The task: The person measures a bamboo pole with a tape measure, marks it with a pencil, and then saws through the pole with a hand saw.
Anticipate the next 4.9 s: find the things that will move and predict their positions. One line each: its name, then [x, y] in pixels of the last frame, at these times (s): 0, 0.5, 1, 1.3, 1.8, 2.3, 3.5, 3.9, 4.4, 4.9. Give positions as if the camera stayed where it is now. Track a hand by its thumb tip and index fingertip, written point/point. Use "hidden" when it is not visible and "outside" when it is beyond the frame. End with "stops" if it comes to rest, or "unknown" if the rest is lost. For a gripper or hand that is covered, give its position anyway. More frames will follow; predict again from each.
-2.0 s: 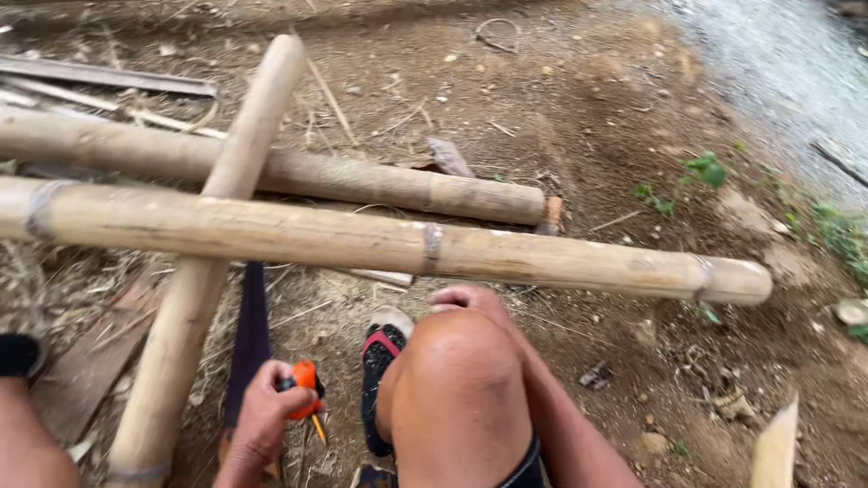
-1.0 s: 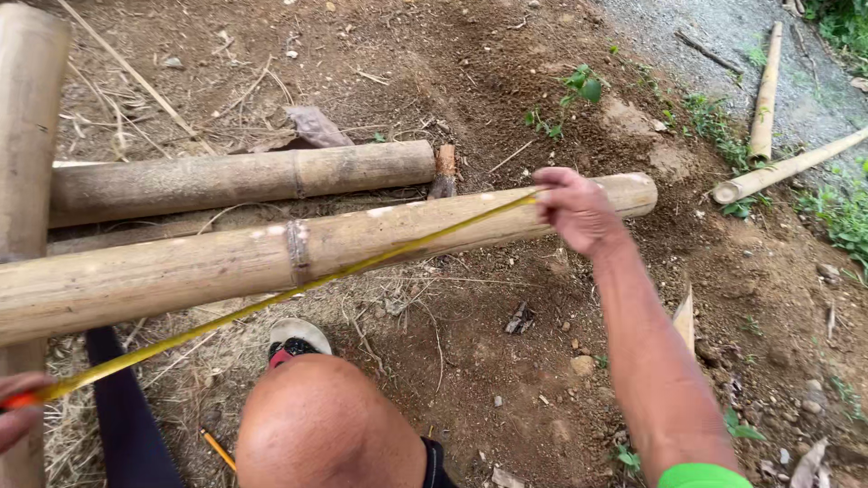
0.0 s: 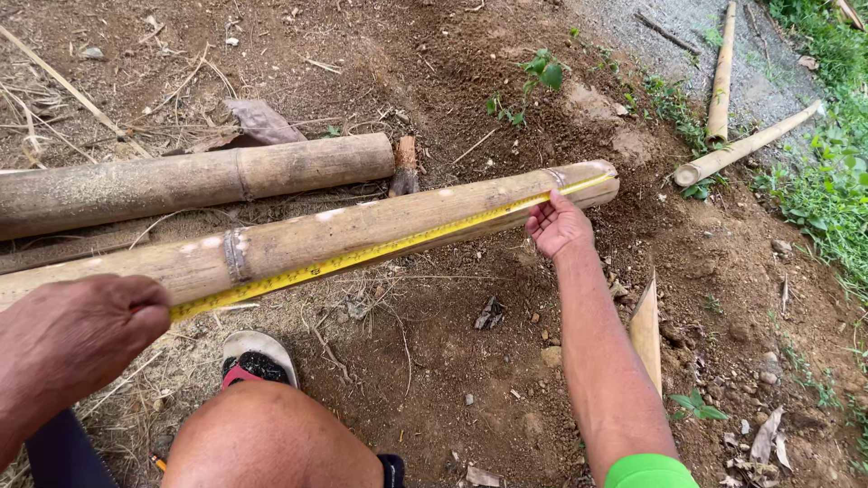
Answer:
orange tape measure with yellow blade: [176, 312] [224, 286] [221, 270] [188, 265] [143, 279] [2, 321] outside outside outside outside
yellow-orange pencil: [160, 464] [160, 464] [160, 464] [160, 464] [160, 464] [160, 464] outside [20, 327] [50, 339] [38, 351]
left hand: [164, 306]/[160, 324] [210, 286]/[217, 288] [210, 268]/[212, 271] [203, 264]/[200, 267] [127, 281]/[140, 273] outside outside outside outside outside
right hand: [552, 193]/[544, 198] [560, 190]/[551, 195] [556, 188]/[548, 194] [554, 192]/[543, 198] [583, 257]/[568, 265] [161, 477]/[175, 468] outside outside outside outside

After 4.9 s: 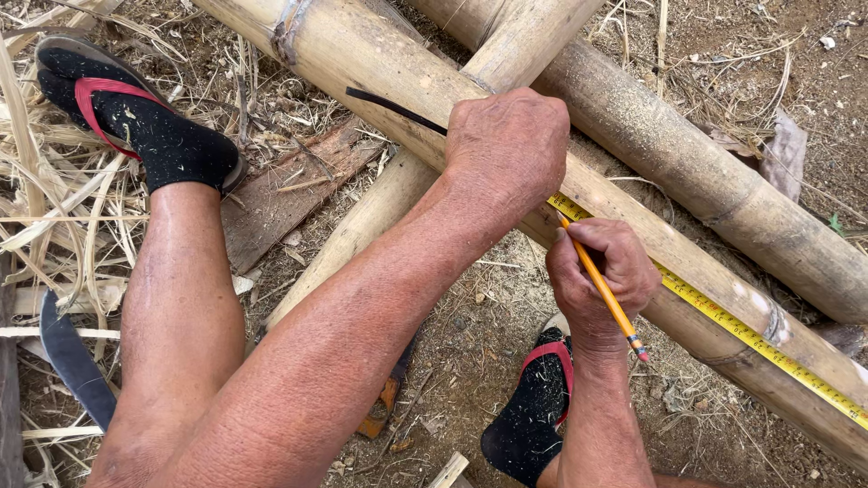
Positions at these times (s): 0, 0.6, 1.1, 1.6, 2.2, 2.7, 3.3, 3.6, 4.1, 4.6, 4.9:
orange tape measure with yellow blade: [556, 201] [557, 200] [557, 201] [554, 200] [546, 201] [494, 342] [469, 394] [454, 400] [434, 408] stops
yellow-orange pencil: [602, 286] [598, 283] [599, 285] [594, 283] [657, 269] [588, 367] [489, 381] [484, 333] [460, 381] [467, 386] [472, 386]
hand saw with wooden handle: [391, 386] [391, 386] [391, 386] [391, 386] [391, 386] [391, 386] [391, 386] [391, 386] [391, 386] [402, 321] [410, 315]
left hand: [540, 146]/[539, 139] [540, 141]/[541, 130] [539, 145]/[537, 140] [538, 146]/[536, 140] [522, 154]/[521, 155] [484, 365]/[478, 346] [458, 432]/[433, 371] [454, 406]/[412, 368] [365, 381]/[349, 361] [353, 381]/[336, 368] [379, 401]/[362, 393]
right hand: [566, 227]/[578, 232] [559, 224]/[574, 231] [560, 226]/[572, 232] [556, 229]/[566, 236] [600, 223]/[595, 239] [574, 395]/[574, 372] [508, 413]/[499, 389] [474, 346]/[474, 352] [447, 374]/[452, 382] [455, 381]/[455, 383] [459, 378]/[457, 380]

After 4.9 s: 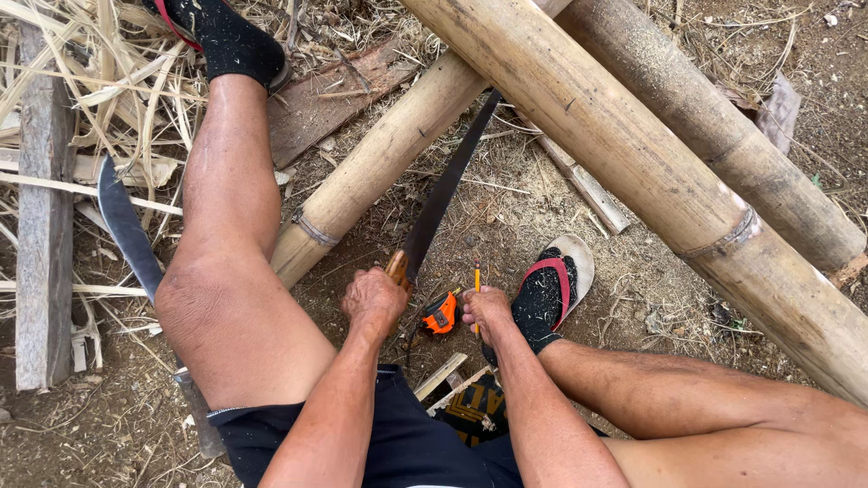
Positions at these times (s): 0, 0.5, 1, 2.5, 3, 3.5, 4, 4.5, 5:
hand saw with wooden handle: [434, 210] [455, 314] outside outside outside outside outside [749, 138] [777, 101]
long thick bamboo pole: [604, 133] [604, 133] [604, 133] [591, 124] [606, 135] [663, 153] [646, 137] [620, 114] [617, 111]
left hand: [398, 287]/[382, 282] [435, 340]/[419, 267] [329, 434]/[318, 367] [523, 123]/[519, 97] [555, 146]/[556, 121] [601, 175]/[609, 159] [548, 209]/[551, 175] [520, 310]/[505, 244] [526, 313]/[517, 248]
right hand: [465, 292]/[463, 295] [480, 280]/[476, 278] outside/[866, 90] [617, 197]/[638, 98] [640, 179]/[643, 103] [701, 193]/[701, 133] [663, 194]/[706, 114] [660, 92]/[673, 87] [648, 98]/[668, 87]

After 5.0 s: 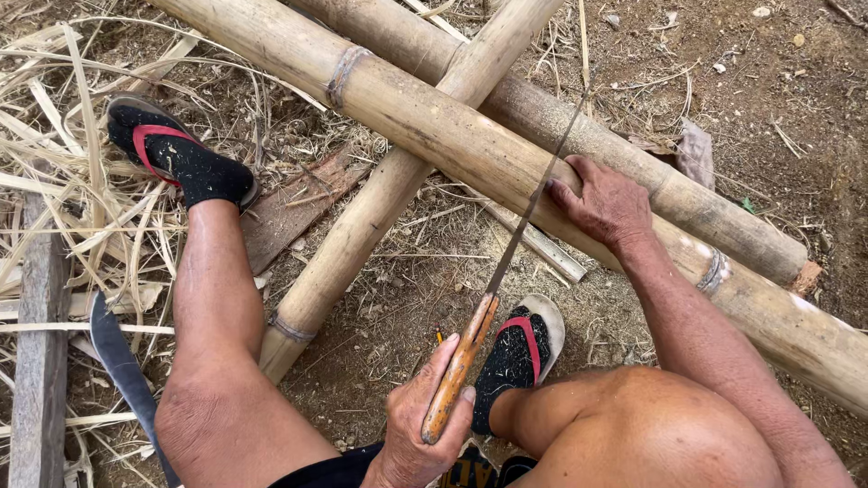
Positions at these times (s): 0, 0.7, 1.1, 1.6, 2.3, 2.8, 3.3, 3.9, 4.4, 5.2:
hand saw with wooden handle: [505, 264] [503, 270] [505, 264] [544, 194] [576, 148] [561, 164] [554, 195] [504, 290] [561, 192] [565, 168]
long thick bamboo pole: [540, 187] [543, 180] [544, 181] [546, 180] [563, 185] [551, 199] [554, 190] stops
left hand: [468, 393]/[450, 334] [465, 396]/[445, 339] [452, 392]/[447, 364] [498, 307]/[493, 249] [540, 234]/[538, 177] [532, 253]/[523, 197] [513, 282]/[512, 226] [457, 415]/[453, 401] [509, 294]/[517, 263] [522, 265]/[521, 209]
right hand: [554, 180]/[574, 164] [563, 166]/[572, 161] [561, 171]/[572, 164] [559, 170]/[573, 164] [567, 172]/[580, 160] [618, 288]/[653, 209] [625, 288]/[659, 207] [630, 282]/[659, 199] [628, 290]/[663, 208] [634, 282]/[662, 204]

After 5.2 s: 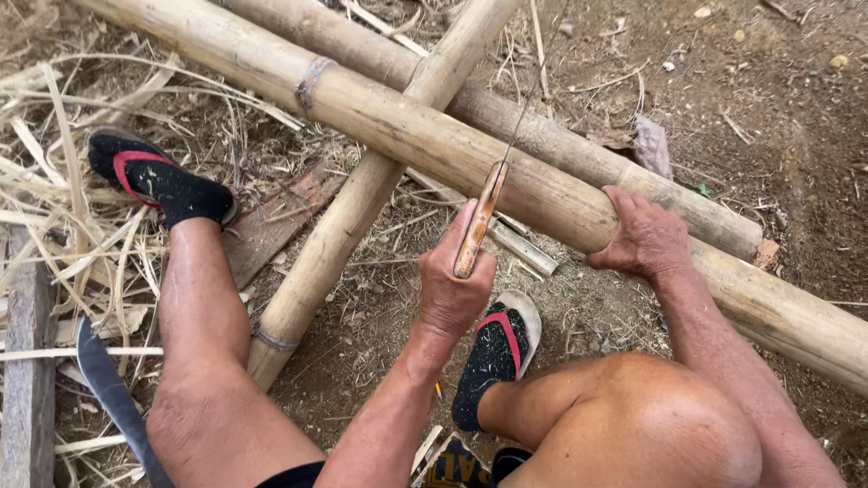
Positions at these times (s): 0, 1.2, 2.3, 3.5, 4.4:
hand saw with wooden handle: [506, 160] [460, 268] [466, 271] [462, 297] [442, 280]
left hand: [477, 252]/[471, 201] [422, 410]/[407, 364] [424, 405]/[414, 358] [424, 413]/[434, 381] [397, 388]/[390, 339]

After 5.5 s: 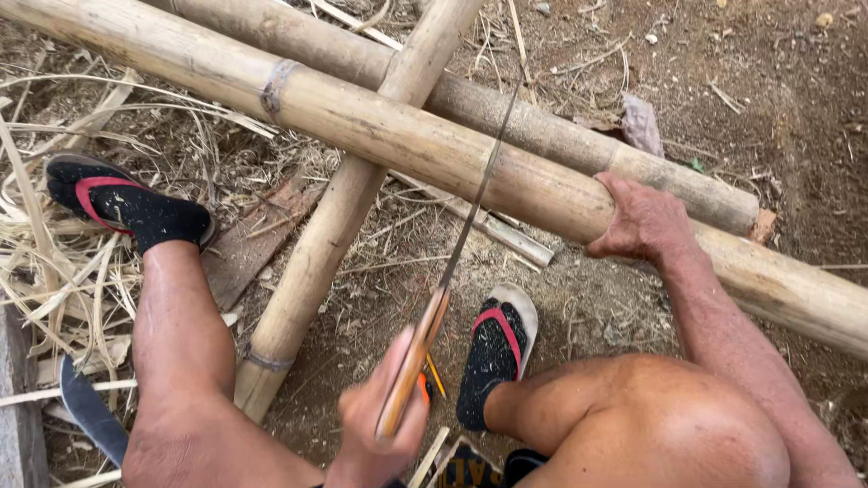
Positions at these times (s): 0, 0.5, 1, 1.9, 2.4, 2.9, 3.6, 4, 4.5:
hand saw with wooden handle: [454, 258] [459, 267] [504, 148] [487, 210] [519, 121] [471, 250] [483, 205] [439, 299] [511, 142]
left hand: [415, 381]/[407, 327] [418, 396]/[411, 343] [470, 255]/[464, 192] [452, 353]/[439, 290] [501, 212]/[494, 148] [439, 352]/[438, 323] [451, 304]/[451, 274] [393, 414]/[397, 364] [476, 234]/[472, 171]

